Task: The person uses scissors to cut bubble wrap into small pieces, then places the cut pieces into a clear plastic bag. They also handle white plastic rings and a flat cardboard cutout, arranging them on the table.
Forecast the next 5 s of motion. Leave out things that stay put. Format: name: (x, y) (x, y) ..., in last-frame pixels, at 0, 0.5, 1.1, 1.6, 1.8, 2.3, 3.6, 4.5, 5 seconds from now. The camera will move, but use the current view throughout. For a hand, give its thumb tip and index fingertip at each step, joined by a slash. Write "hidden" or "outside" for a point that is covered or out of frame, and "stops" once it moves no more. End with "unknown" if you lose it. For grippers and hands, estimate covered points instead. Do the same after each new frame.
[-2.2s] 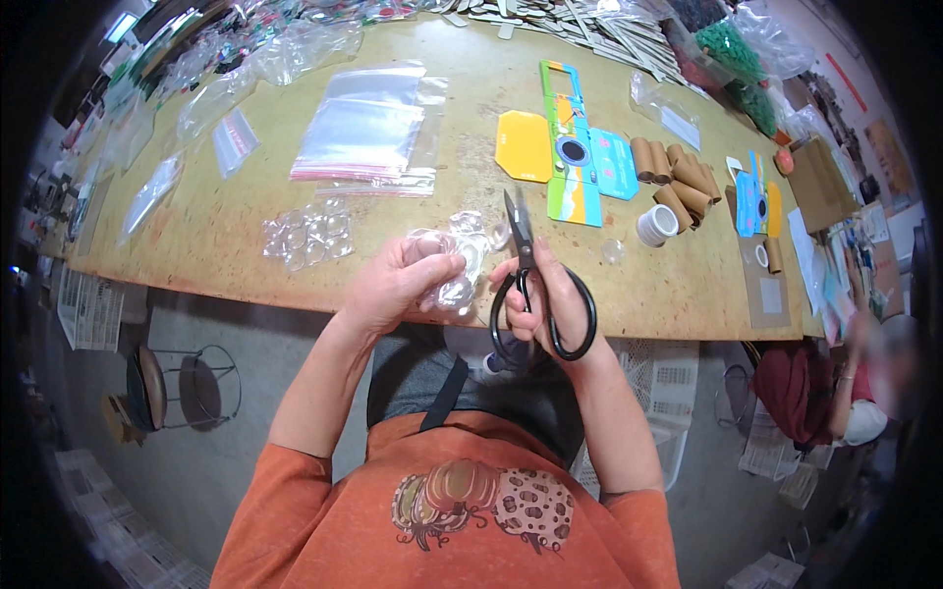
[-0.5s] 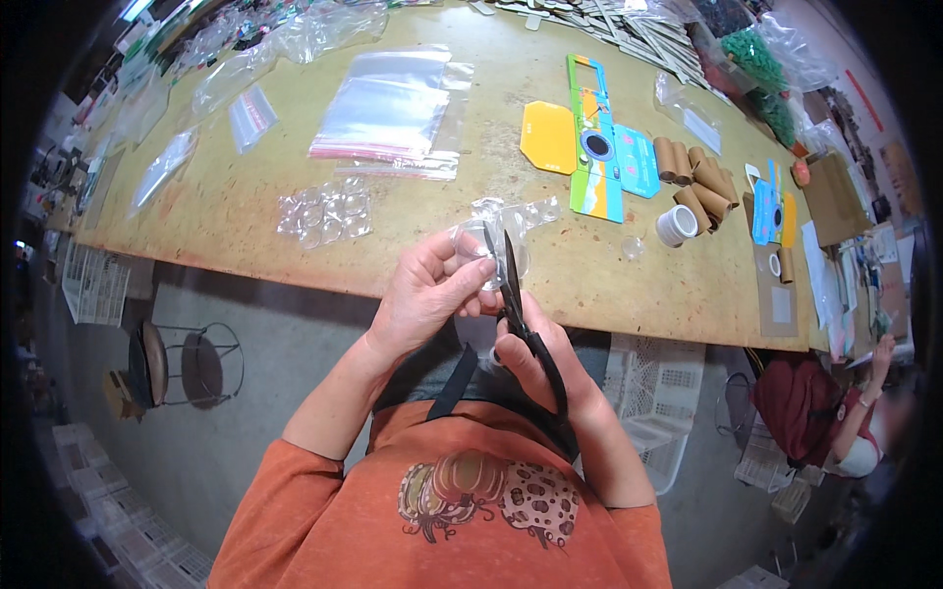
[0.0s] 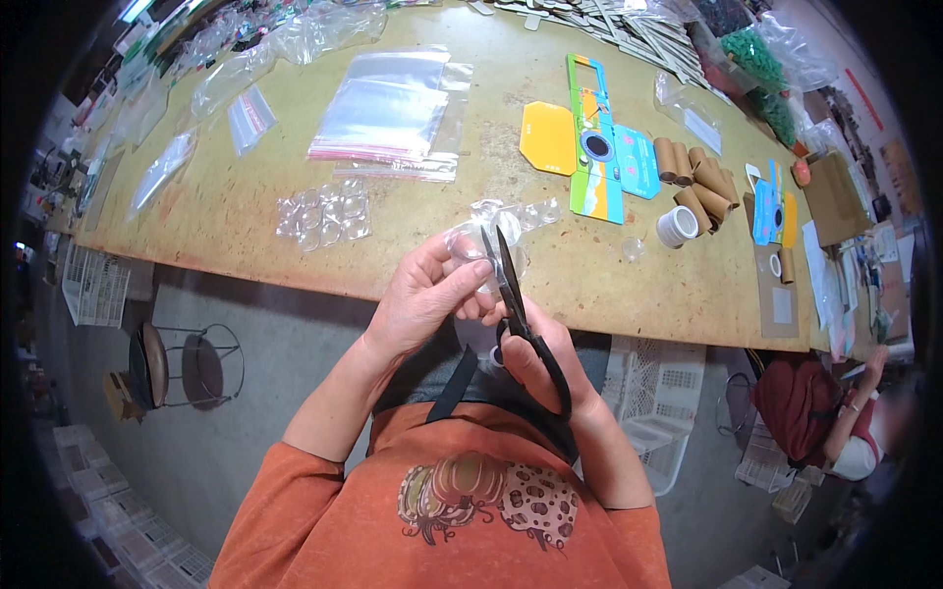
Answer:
black-handled scissors: (514, 305) (512, 294) (512, 291) (515, 292) (517, 292) (513, 291) (529, 275) (560, 304) (563, 340)
clear bubble strip: (480, 256) (481, 253) (485, 254) (488, 255) (487, 259) (483, 263) (500, 262) (519, 293) (555, 264)
left hand: (483, 264)/(482, 270) (484, 260)/(486, 267) (489, 266)/(487, 273) (492, 255)/(492, 261) (493, 246)/(496, 258) (493, 252)/(493, 264) (513, 255)/(520, 257) (517, 273)/(522, 269) (537, 260)/(533, 257)
right hand: (499, 345)/(495, 313) (502, 337)/(494, 314) (492, 316)/(484, 308) (492, 307)/(485, 301) (502, 311)/(487, 300) (497, 314)/(480, 286) (549, 263)/(505, 298) (534, 308)/(531, 305) (547, 355)/(544, 329)

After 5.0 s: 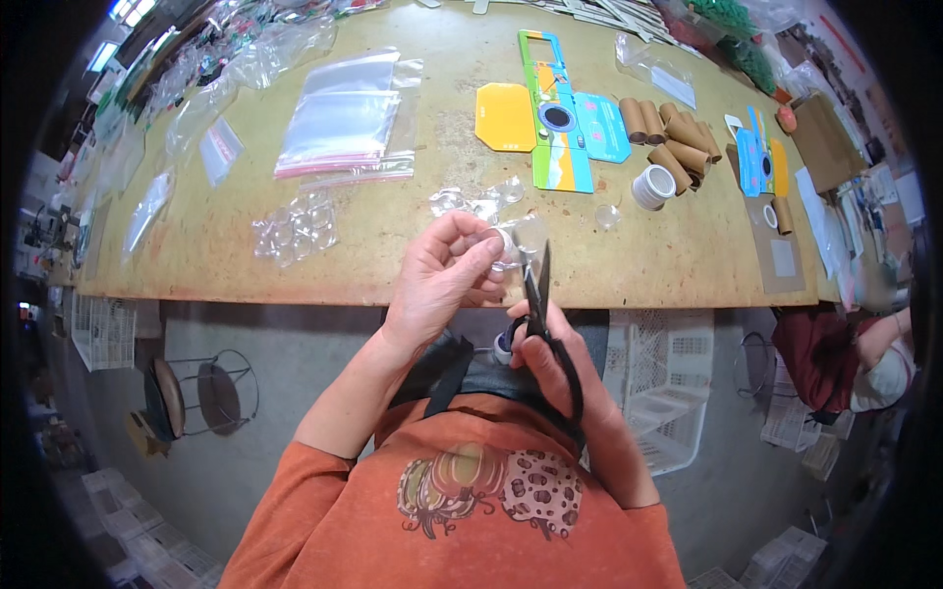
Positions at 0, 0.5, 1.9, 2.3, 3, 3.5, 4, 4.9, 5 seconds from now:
black-handled scissors: (536, 321) (533, 312) (560, 295) (558, 297) (554, 292) (600, 276) (527, 309) (553, 298) (536, 324)
clear bubble strip: (514, 244) (524, 261) (532, 261) (533, 268) (533, 263) (562, 236) (553, 232) stops
clear bubble strip: (480, 209) (480, 209) (480, 209) (480, 209) (480, 209) (480, 209) (478, 237) (497, 262) (500, 246)
left hand: (494, 243)/(491, 240) (507, 258)/(504, 258) (546, 254)/(538, 257) (550, 264)/(543, 265) (542, 258)/(535, 260) (550, 253)/(549, 228) (469, 233)/(455, 216) (486, 260)/(492, 255) (487, 251)/(493, 245)
right hand: (517, 339)/(518, 312) (507, 340)/(516, 309) (575, 287)/(538, 319) (574, 290)/(534, 314) (576, 283)/(530, 315) (625, 267)/(569, 271) (539, 307)/(501, 327) (536, 310)/(521, 307) (525, 340)/(512, 326)

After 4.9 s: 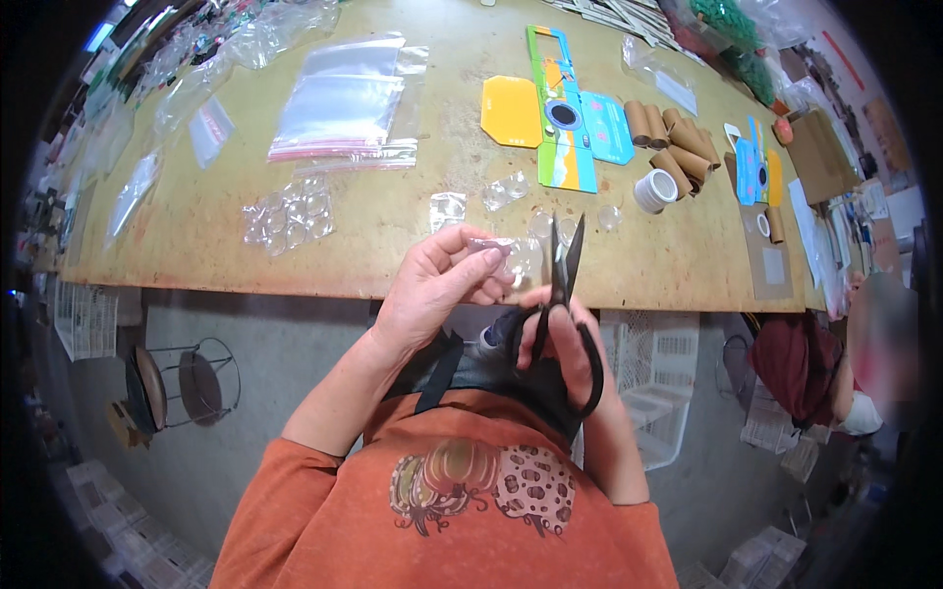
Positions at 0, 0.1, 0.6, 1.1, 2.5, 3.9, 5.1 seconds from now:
black-handled scissors: (560, 297) (542, 323) (535, 310) (533, 320) (555, 304) (574, 276) (538, 323)
clear bubble strip: (510, 259) (513, 243) (508, 263) (515, 263) (538, 265) (538, 242) (532, 228)
left hand: (496, 256)/(502, 251) (498, 247)/(504, 241) (504, 267)/(510, 259) (507, 270)/(511, 270) (531, 266)/(529, 268) (533, 269)/(524, 271) (501, 203)/(485, 183)
right hand: (544, 310)/(527, 305) (532, 340)/(516, 324) (531, 324)/(508, 318) (530, 339)/(509, 311) (545, 320)/(532, 316) (607, 259)/(545, 275) (537, 326)/(510, 336)

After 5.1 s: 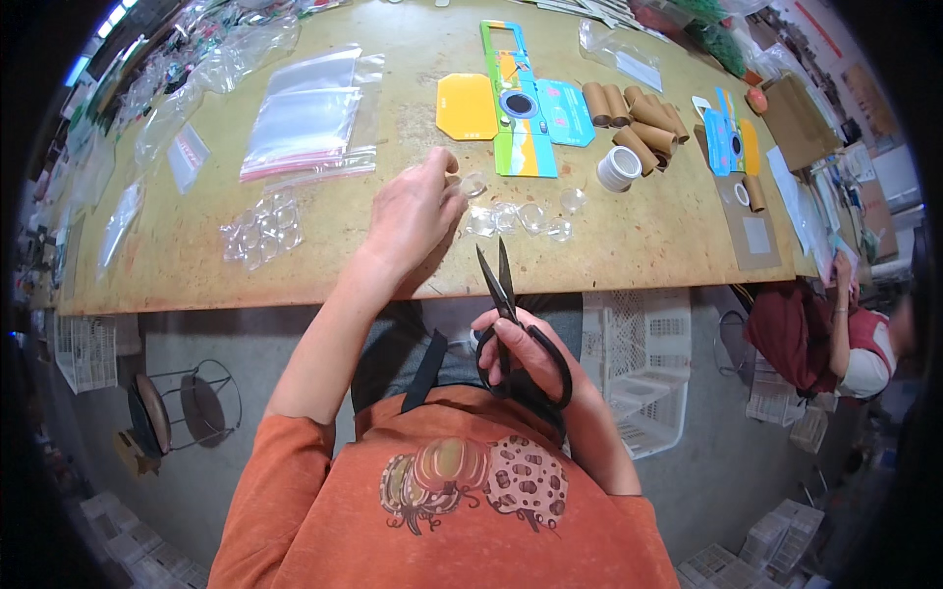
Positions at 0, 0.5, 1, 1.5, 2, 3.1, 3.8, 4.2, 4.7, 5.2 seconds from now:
black-handled scissors: (507, 312) (495, 317) (493, 317) (500, 310) (512, 295) (501, 306) (502, 282) (493, 297) (470, 311) (471, 303)
clear bubble strip: (466, 187) (472, 262) (477, 270) (483, 271) (489, 263) (514, 246) stops
clear bubble strip: (407, 215) (407, 215) (407, 215) (407, 215) (407, 215) (400, 218) (447, 278) (436, 242) (451, 258) (448, 255)
left hand: (460, 197)/(443, 180) (459, 271)/(464, 266) (466, 281)/(466, 285) (473, 280)/(469, 287) (488, 267)/(488, 273) (407, 223)/(397, 208) (435, 271)/(443, 270) (418, 247)/(415, 245) (437, 266)/(436, 256) (437, 258)/(435, 255)
right hand: (504, 315)/(482, 328) (478, 334)/(477, 311) (468, 347)/(474, 310) (472, 333)/(483, 307) (489, 316)/(496, 305) (482, 325)/(470, 322) (471, 287)/(469, 290) (470, 307)/(467, 295) (431, 345)/(453, 293) (442, 334)/(456, 305)

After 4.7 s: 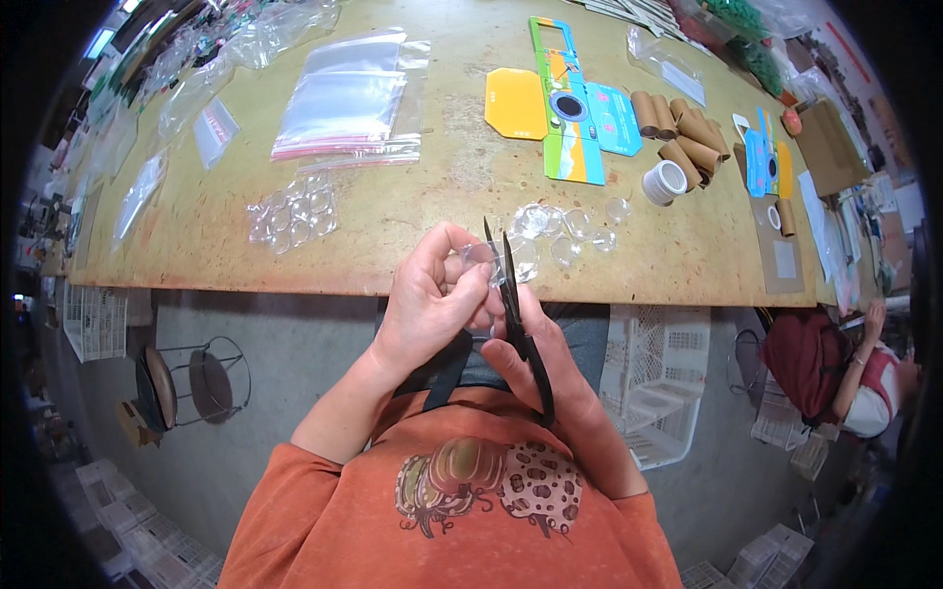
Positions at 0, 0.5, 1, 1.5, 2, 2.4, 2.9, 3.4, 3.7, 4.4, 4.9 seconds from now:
black-handled scissors: (513, 317) (514, 307) (518, 298) (529, 287) (567, 283) (607, 298) (608, 311) (606, 318) (614, 316) (589, 346) (604, 349)
clear bubble strip: (536, 221) (536, 221) (536, 221) (536, 221) (536, 221) (542, 220) (514, 212) hidden hidden hidden hidden
clear bubble strip: (498, 261) (495, 257) (501, 255) (506, 251) (491, 218) (482, 209) (471, 198) (469, 194) hidden hidden hidden
left hand: (483, 267)/(482, 257) (484, 259)/(481, 256) (491, 255)/(489, 257) (505, 253)/(506, 250) (488, 222)/(484, 213) (523, 236)/(535, 212) (454, 213)/(471, 184) (522, 245)/(542, 219) (516, 240)/(534, 214) (486, 243)/(486, 176) (591, 265)/(595, 200)
right hand: (472, 349)/(495, 295) (484, 338)/(496, 307) (499, 324)/(496, 302) (512, 302)/(507, 302) (603, 265)/(527, 287) (643, 290)/(579, 295) (635, 308)/(576, 309) (632, 321)/(573, 316) (635, 325)/(581, 316) (574, 354)/(579, 349) (580, 353)/(575, 346)

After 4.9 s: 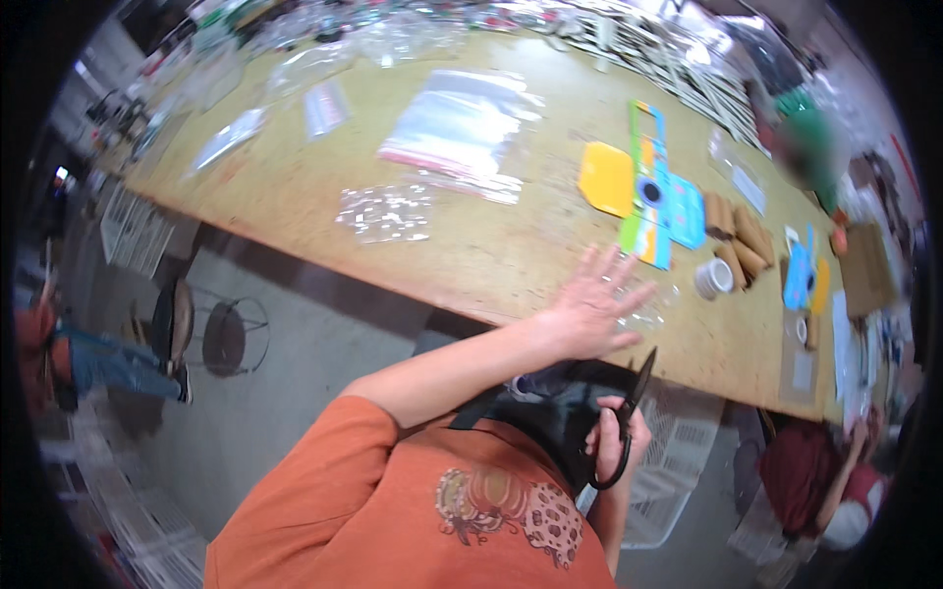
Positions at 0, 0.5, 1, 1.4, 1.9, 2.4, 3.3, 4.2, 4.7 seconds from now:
black-handled scissors: (626, 412) (595, 393) (488, 293) (483, 279) (484, 278) (478, 276) (476, 272) (476, 271) (461, 271)
stack of large clear zip bags: (457, 128) (457, 128) (457, 128) (457, 128) (457, 128) (457, 128) (457, 128) (469, 129) (467, 105)
bundle of small clear zip bags: (326, 107) (326, 107) (326, 107) (338, 104) (337, 99) (436, 103) (443, 102) hidden hidden
large clear bubble sheet: (385, 212) (371, 205) (284, 178) stops
left hand: (635, 336)/(652, 280) (422, 247)/(424, 211) (325, 169)/(326, 159) (344, 105)/(323, 101) (333, 98)/(335, 96) (427, 141)/(443, 123) (406, 142)/(433, 123) (447, 99)/(458, 94) (442, 153)/(456, 139)
right hand: (604, 411)/(602, 404) (575, 398)/(581, 381) (493, 310)/(497, 278) (485, 294)/(492, 258) (485, 295)/(494, 260) (480, 297)/(489, 260) (479, 296)/(489, 258) (477, 295)/(489, 260) (470, 301)/(480, 268)

